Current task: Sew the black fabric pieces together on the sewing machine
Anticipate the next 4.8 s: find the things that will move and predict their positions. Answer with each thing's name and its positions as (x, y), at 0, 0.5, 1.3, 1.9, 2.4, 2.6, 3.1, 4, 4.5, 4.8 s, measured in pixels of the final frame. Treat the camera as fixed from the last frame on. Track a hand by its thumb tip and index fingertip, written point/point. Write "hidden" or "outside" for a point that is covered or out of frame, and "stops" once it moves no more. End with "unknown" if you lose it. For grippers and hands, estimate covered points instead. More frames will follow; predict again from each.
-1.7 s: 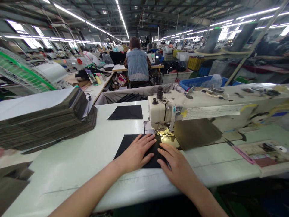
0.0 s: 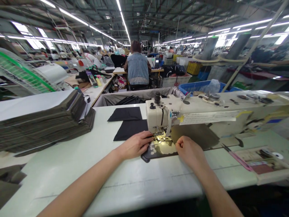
black fabric piece: (131, 129) (130, 128) (129, 122) stops
black fabric piece with olive reverse: (195, 134) (190, 138) (168, 171) (145, 190) (144, 169) (145, 164) (145, 165) (131, 159) (133, 154) (133, 154)
left hand: (149, 144)/(156, 141) (148, 140)/(155, 136) (153, 192)/(163, 179) (115, 183)/(128, 174) (126, 167)/(130, 171) (131, 158)/(129, 163) (128, 157)/(125, 163) (151, 161)/(156, 149) (151, 157)/(156, 146) (150, 157)/(156, 146)
right hand: (180, 144)/(179, 147) (188, 142)/(191, 146) outside/(166, 192) (170, 182)/(160, 171) (166, 167)/(161, 155) (165, 160)/(165, 149) (164, 157)/(160, 157) (158, 158)/(153, 152) (159, 154)/(155, 150) (159, 153)/(155, 150)

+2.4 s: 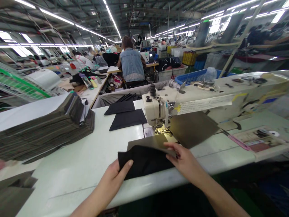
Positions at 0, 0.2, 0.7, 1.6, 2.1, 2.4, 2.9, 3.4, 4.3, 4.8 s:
black fabric piece with olive reverse: (147, 160) (148, 156) (148, 156) (134, 153) (135, 148) (136, 148) (137, 146) (132, 131) (123, 135) (133, 146)
left hand: (130, 160)/(134, 164) (134, 152)/(133, 157) (131, 152)/(129, 158) (153, 153)/(158, 142) (153, 149)/(157, 139) (152, 149)/(157, 138) (153, 165)/(164, 160) (147, 144)/(157, 140) (139, 137)/(145, 130) (120, 138)/(126, 125)
right hand: (168, 156)/(162, 146) (167, 150)/(166, 140) (166, 148)/(162, 148) (160, 149)/(154, 145) (160, 145)/(156, 142) (161, 145)/(156, 143) (166, 158)/(162, 157) (158, 142)/(158, 141) (163, 146)/(162, 147) (164, 145)/(163, 147)

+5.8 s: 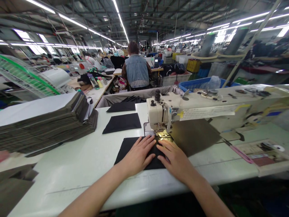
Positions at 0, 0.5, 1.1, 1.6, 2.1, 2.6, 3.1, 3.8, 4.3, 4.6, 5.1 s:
black fabric piece with olive reverse: (138, 152) (138, 150) (138, 147) (135, 131) (133, 127) (127, 124) (130, 123) stops
black fabric piece with olive reverse: (195, 136) (195, 136) (195, 136) (195, 136) (196, 132) (190, 141) (173, 167) (150, 181) (148, 155) (147, 161) (148, 163)
left hand: (155, 155)/(158, 141) (154, 154)/(158, 141) (155, 172)/(164, 163) (152, 147)/(158, 143) (151, 139)/(157, 136) (145, 132)/(148, 129) (157, 185)/(168, 174) (122, 199)/(140, 192) (131, 160)/(130, 166) (131, 160)/(127, 166) (129, 162)/(125, 169)
right hand: (161, 156)/(156, 146) (161, 154)/(156, 145) (166, 166)/(160, 161) (160, 147)/(157, 145) (182, 142)/(182, 145) (199, 139)/(203, 142) unknown

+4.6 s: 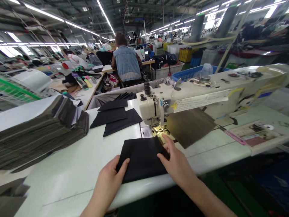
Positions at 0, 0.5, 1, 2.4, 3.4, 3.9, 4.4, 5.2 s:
black fabric piece with olive reverse: (144, 159) (145, 160) (145, 161) (133, 150) (129, 134) (126, 128) stops
left hand: (128, 159)/(125, 166) (126, 161)/(123, 169) (127, 162)/(124, 169) (151, 153)/(155, 139) (146, 147)/(155, 141) (145, 137)/(152, 132) stops
right hand: (161, 154)/(161, 138) (160, 153)/(157, 153) (161, 153)/(157, 153) (157, 145)/(153, 142) (157, 143)/(155, 142) (157, 146)/(155, 143) stops

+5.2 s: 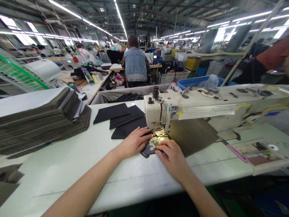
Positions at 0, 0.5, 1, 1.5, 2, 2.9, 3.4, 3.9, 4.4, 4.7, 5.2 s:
black fabric piece with olive reverse: (129, 128) (128, 128) (128, 127) (128, 127) (123, 133) (137, 149) (140, 160) (141, 160) (140, 163) stops
left hand: (145, 141)/(153, 137) (146, 140)/(153, 135) (147, 139)/(153, 135) (146, 139)/(152, 134) (135, 143)/(142, 134) (127, 158)/(132, 147) (129, 161)/(130, 145) (131, 163)/(131, 147) (131, 165)/(132, 147) (130, 164)/(129, 146) (128, 162)/(129, 145)
right hand: (158, 151)/(156, 149) (158, 150)/(155, 149) (158, 151)/(155, 150) (158, 151)/(155, 150) (160, 153)/(159, 153) (134, 163)/(130, 157) (162, 154)/(159, 152) (167, 155)/(164, 154) (155, 156)/(154, 149) (156, 155)/(149, 151) (156, 153)/(151, 147)

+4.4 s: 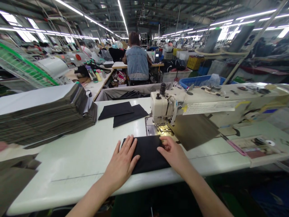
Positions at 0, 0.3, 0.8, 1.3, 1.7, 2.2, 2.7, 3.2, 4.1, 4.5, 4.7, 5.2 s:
black fabric piece with olive reverse: (146, 154) (146, 154) (146, 153) (148, 153) (140, 151) (138, 150) (137, 143) (138, 142) (135, 122) (135, 121) (134, 122) (128, 118)
olive fabric piece: (195, 130) (195, 130) (195, 130) (195, 130) (195, 130) (195, 130) (195, 130) (195, 130) (198, 127) (197, 127) (197, 128) (191, 135)
left hand: (137, 155)/(138, 140) (137, 155)/(136, 139) (135, 153)/(135, 138) (142, 152)/(144, 140) (151, 158)/(155, 141) (158, 153)/(161, 139) (157, 148)/(160, 135) (157, 153)/(163, 144) (153, 135)/(159, 132) (153, 133)/(158, 130) (153, 134)/(157, 130) (145, 129)/(147, 128)
right hand: (160, 148)/(159, 142) (161, 147)/(155, 144) (161, 146)/(156, 141) (159, 146)/(156, 141) (150, 154)/(149, 139) (163, 156)/(159, 146) (161, 149)/(159, 141) (164, 154)/(160, 146) (180, 135)/(179, 138) (180, 134)/(179, 135) (180, 132)/(181, 136) (194, 129)/(198, 133)

